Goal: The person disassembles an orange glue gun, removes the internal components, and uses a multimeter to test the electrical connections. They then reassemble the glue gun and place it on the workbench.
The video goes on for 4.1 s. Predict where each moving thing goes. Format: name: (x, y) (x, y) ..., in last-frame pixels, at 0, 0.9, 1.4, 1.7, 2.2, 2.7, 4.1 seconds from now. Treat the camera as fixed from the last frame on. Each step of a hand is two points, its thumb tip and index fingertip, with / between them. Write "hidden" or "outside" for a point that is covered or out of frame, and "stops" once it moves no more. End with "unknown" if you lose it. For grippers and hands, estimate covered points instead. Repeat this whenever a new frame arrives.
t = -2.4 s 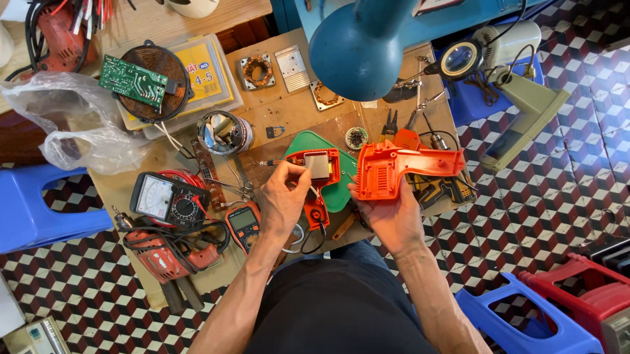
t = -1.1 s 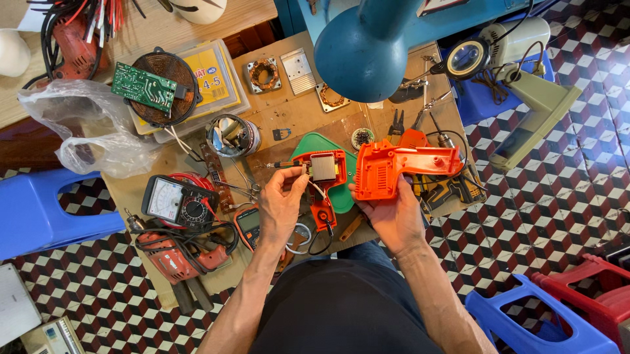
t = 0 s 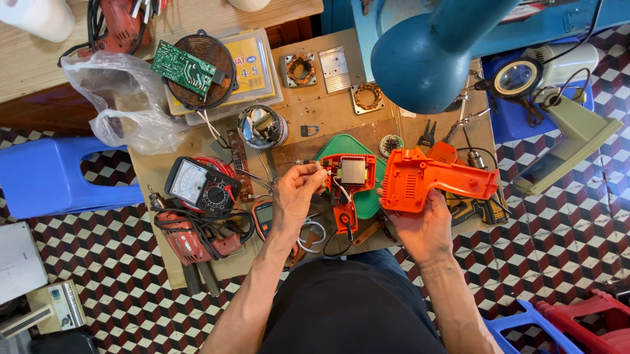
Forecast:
orange glue gun casing half: (427, 179) (433, 185) (428, 187) (421, 189) (424, 201) (451, 199) (530, 171)
left hand: (322, 173)/(320, 169) (313, 172)/(321, 165) (305, 178)/(312, 170) (302, 181)/(314, 171) (314, 182)/(312, 167) (332, 193)/(327, 192) (522, 11)/outside
right hand: (431, 185)/(407, 170) (437, 192)/(414, 175) (435, 193)/(409, 179) (429, 196)/(403, 181) (430, 209)/(404, 190) (458, 207)/(433, 189) (540, 178)/(519, 168)

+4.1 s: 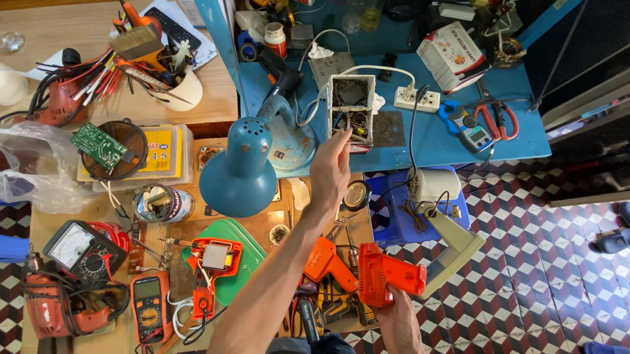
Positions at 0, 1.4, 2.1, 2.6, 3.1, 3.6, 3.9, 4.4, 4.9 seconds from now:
orange glue gun casing half: (386, 273) (433, 159) (412, 131) (410, 122) stops
thin flat wooden stick: hidden hidden (378, 148) (370, 169) (355, 235) (222, 283) (207, 258) (211, 254) (210, 247)
left hand: (348, 146)/(347, 131) (353, 124)/(355, 123) (378, 149)/(380, 150) (370, 183)/(370, 179) (350, 242)/(352, 239) (223, 297)/(227, 290) (202, 268)/(208, 267) (199, 259)/(202, 256) (201, 251)/(199, 248)
right hand: (394, 281)/(385, 269) (445, 164)/(464, 158) (419, 137)/(431, 105) (412, 167)/(411, 156) (360, 222)/(352, 216) (275, 295)/(271, 288) (266, 291)/(265, 284) (226, 279)/(218, 259) (226, 275)/(213, 249)

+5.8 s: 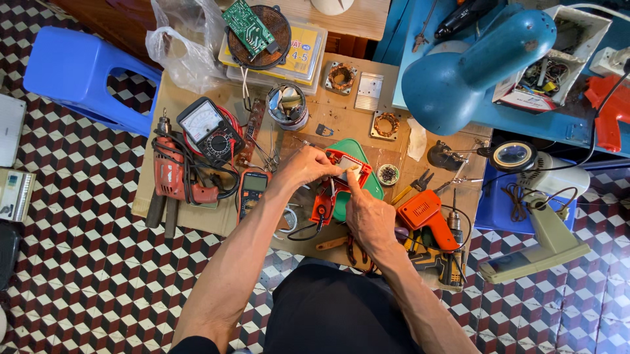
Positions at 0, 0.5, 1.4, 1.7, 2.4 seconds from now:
thin flat wooden stick: (348, 170) (350, 173) (351, 168) (363, 169) (490, 182)
left hand: (341, 173)/(330, 173) (340, 172)/(327, 174) (345, 169)/(335, 168) (356, 170)/(351, 171) (481, 187)/(472, 190)
right hand: (353, 199)/(352, 172) (365, 198)/(367, 170) (387, 203)/(393, 179) (390, 208)/(390, 194) (504, 187)/(486, 187)

